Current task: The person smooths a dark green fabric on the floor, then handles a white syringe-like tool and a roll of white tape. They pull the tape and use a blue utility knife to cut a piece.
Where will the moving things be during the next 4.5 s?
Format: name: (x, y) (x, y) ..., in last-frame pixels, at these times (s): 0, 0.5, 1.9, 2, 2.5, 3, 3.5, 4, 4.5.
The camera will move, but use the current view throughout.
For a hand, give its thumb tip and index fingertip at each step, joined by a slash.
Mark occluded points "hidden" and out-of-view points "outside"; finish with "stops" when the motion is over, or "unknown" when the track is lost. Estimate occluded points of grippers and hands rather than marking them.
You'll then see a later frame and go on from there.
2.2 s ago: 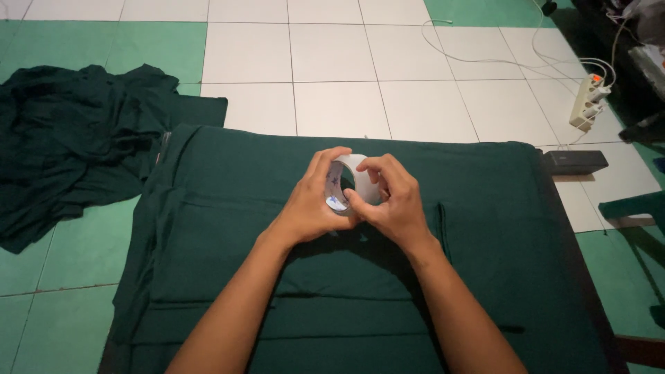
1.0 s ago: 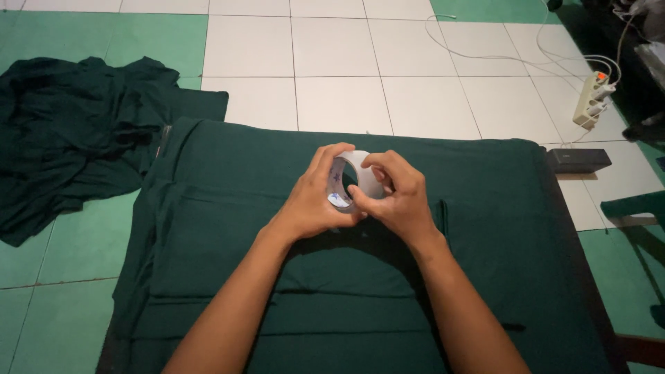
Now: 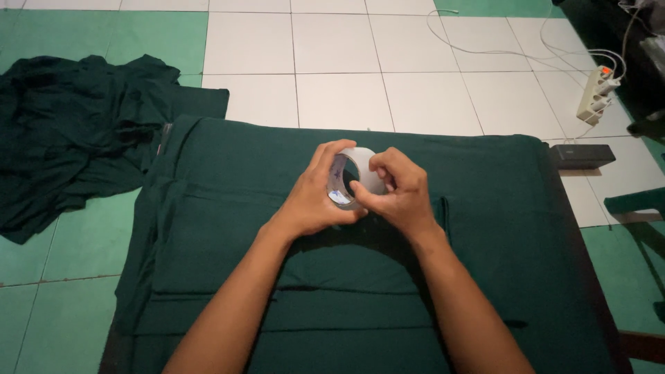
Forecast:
roll of clear tape: (355, 178) (359, 155) (348, 164) (349, 165) (348, 163) (351, 157) (349, 156) (344, 161) (342, 161)
left hand: (366, 220)/(354, 148) (361, 195)/(347, 129) (331, 161)/(330, 158) (330, 160)/(328, 160) (324, 156)/(324, 163) (342, 165)/(331, 134) (329, 152)/(329, 142) (319, 149)/(319, 153) (316, 152)/(315, 160)
right hand: (352, 181)/(372, 170) (351, 178)/(360, 160) (345, 195)/(362, 152) (345, 195)/(363, 152) (346, 192)/(361, 155) (383, 150)/(403, 133) (351, 186)/(360, 162) (341, 198)/(342, 183) (345, 199)/(347, 189)

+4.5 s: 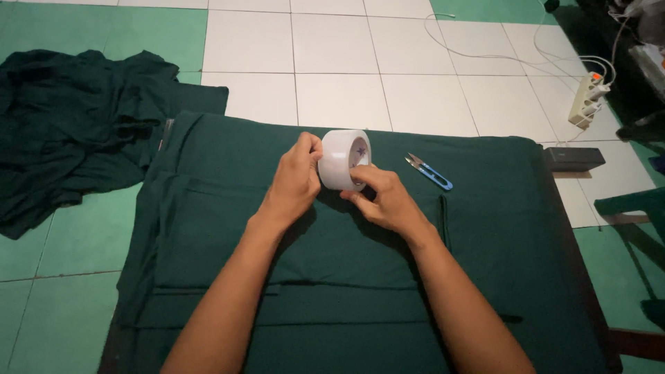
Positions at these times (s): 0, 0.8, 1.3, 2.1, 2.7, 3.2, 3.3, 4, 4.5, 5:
left hand: (319, 149)/(317, 157) (321, 152)/(325, 150) (326, 152)/(326, 148) (319, 157)/(319, 155) (319, 158)/(314, 162) (326, 155)/(325, 147) (329, 155)/(328, 148) (317, 151)/(317, 162) (316, 148)/(318, 156) (328, 151)/(325, 151)
right hand: (346, 196)/(348, 186) (347, 192)/(349, 184) (347, 190)/(350, 180) (349, 190)/(349, 181) (355, 193)/(348, 184) (355, 190)/(355, 172) (354, 191)/(353, 174) stops

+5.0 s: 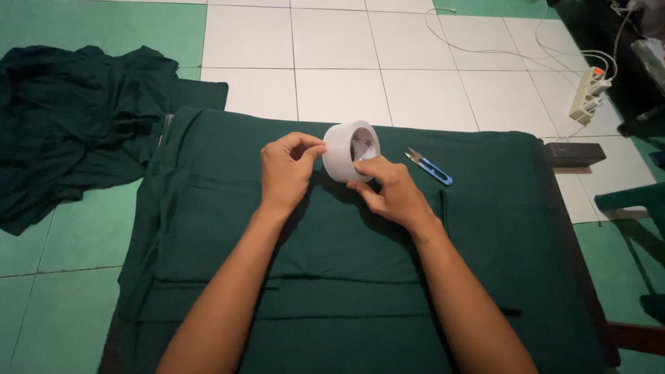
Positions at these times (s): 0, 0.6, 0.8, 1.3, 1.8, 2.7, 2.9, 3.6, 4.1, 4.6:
roll of clear tape: (350, 152) (349, 149) (350, 149) (349, 151) (346, 152) (343, 152) (343, 151) (337, 155) (346, 163) (351, 165)
left hand: (327, 146)/(324, 147) (324, 142)/(319, 145) (334, 146)/(325, 131) (325, 143)/(321, 148) (330, 141)/(321, 130) (327, 141)/(323, 149) (329, 143)/(318, 122) (334, 144)/(324, 149) (353, 160)/(348, 157) (369, 190)/(354, 132)
right hand: (350, 185)/(349, 171) (350, 184)/(351, 168) (351, 184)/(349, 169) (349, 185)/(349, 170) (346, 185)/(346, 171) (342, 184)/(347, 176) (341, 183)/(348, 174) (339, 187)/(340, 172) (350, 166)/(350, 146) (361, 158)/(363, 154)

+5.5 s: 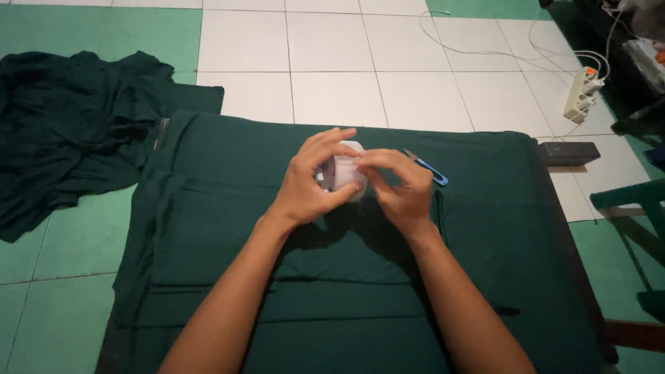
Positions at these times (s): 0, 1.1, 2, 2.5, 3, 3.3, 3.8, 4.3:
roll of clear tape: (344, 170) (362, 196) (362, 194) (369, 191) (371, 212) (372, 217) (357, 203) (358, 202)
blue thread snips: (428, 168) (428, 168) (428, 168) (428, 168) (428, 168) (428, 168) (419, 164) (427, 144)
left hand: (358, 190)/(358, 155) (380, 193)/(368, 181) (375, 202)/(346, 160) (386, 205)/(360, 179) (386, 228)/(398, 164) (390, 230)/(396, 162) (367, 204)/(361, 143) (369, 204)/(360, 132)
right hand: (357, 169)/(357, 163) (380, 150)/(380, 147) (383, 152)/(381, 158) (402, 138)/(404, 135) (389, 150)/(394, 145) (387, 152)/(409, 118) (416, 176)/(425, 164) (417, 145)/(424, 140)

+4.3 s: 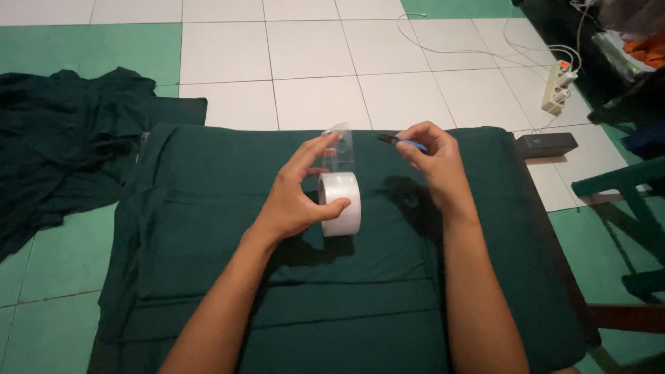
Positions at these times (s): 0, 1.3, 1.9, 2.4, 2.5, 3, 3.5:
blue thread snips: (406, 143) (393, 163) (389, 164) (378, 166) (378, 167) (376, 168) (390, 163)
right hand: (397, 145)/(403, 140) (372, 161)/(374, 162) (366, 163)/(369, 162) (357, 167)/(362, 165) (356, 166)/(361, 165) (355, 168)/(360, 166) (369, 162)/(377, 158)

